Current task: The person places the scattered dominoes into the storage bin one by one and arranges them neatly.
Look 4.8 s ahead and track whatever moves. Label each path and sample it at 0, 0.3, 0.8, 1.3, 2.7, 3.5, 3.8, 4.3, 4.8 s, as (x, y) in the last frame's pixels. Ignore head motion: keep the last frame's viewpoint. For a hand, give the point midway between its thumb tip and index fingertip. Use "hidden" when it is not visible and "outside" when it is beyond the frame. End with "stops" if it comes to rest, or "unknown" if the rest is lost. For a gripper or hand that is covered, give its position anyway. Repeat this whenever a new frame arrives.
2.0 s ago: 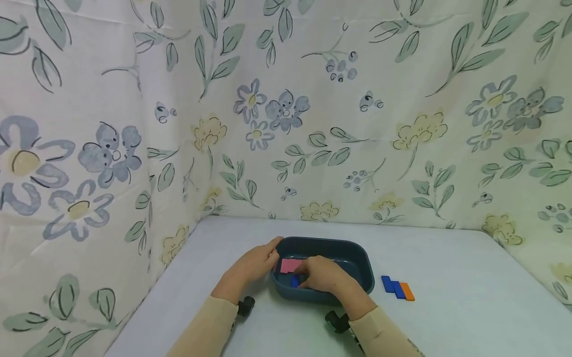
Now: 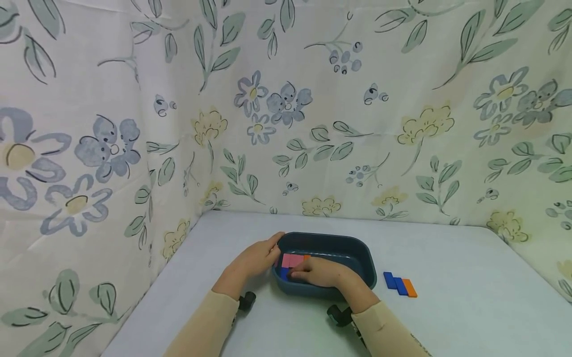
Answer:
blue domino: (390, 281) (390, 281) (390, 281) hidden (390, 281) (382, 255) (365, 255) (335, 250) (313, 264)
right hand: (290, 279) (294, 272) (312, 263) (345, 260) (389, 284) (380, 257) (366, 256) (332, 252) (311, 266)

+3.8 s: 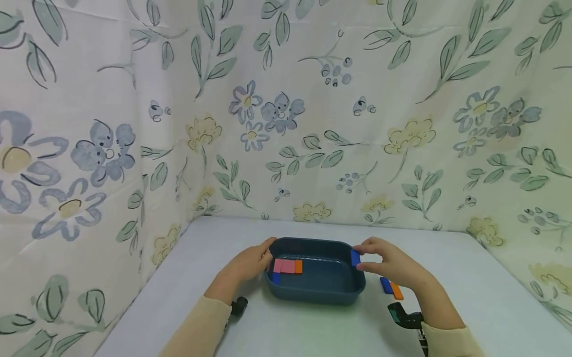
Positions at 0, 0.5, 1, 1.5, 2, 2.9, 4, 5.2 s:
blue domino: (355, 258) (326, 254) (305, 267) (294, 281) (293, 281) (285, 280) stops
right hand: (356, 259) (324, 256) (303, 270) (294, 284) (292, 285) (288, 285) (315, 260) (382, 273)

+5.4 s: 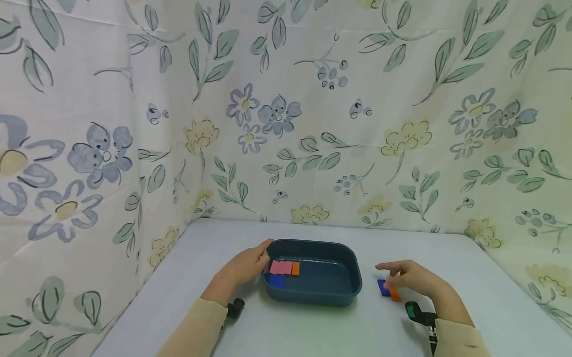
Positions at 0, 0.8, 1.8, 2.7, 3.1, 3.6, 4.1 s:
blue domino: (383, 288) (383, 286) (371, 259) (336, 258) (322, 262) (304, 268) (296, 277)
right hand: (381, 278) (383, 288) (372, 263) (336, 261) (322, 265) (302, 272) (296, 279)

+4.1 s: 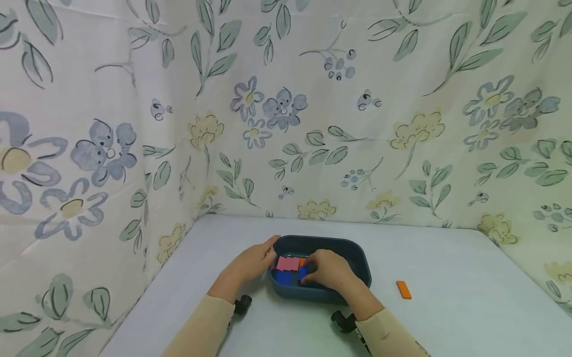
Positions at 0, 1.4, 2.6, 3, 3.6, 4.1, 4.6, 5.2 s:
right hand: (302, 276) (299, 288) (314, 266) (340, 249) (396, 261) (399, 284) stops

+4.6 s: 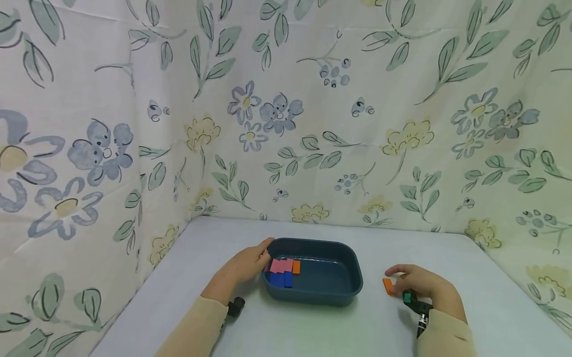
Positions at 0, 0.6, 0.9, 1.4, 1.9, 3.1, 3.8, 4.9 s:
orange domino: (389, 287) (388, 284) (385, 281) (384, 278) (377, 262) (333, 259) (306, 273) (303, 281)
right hand: (390, 285) (389, 287) (387, 283) (387, 281) (381, 265) (335, 261) (308, 276) (306, 287)

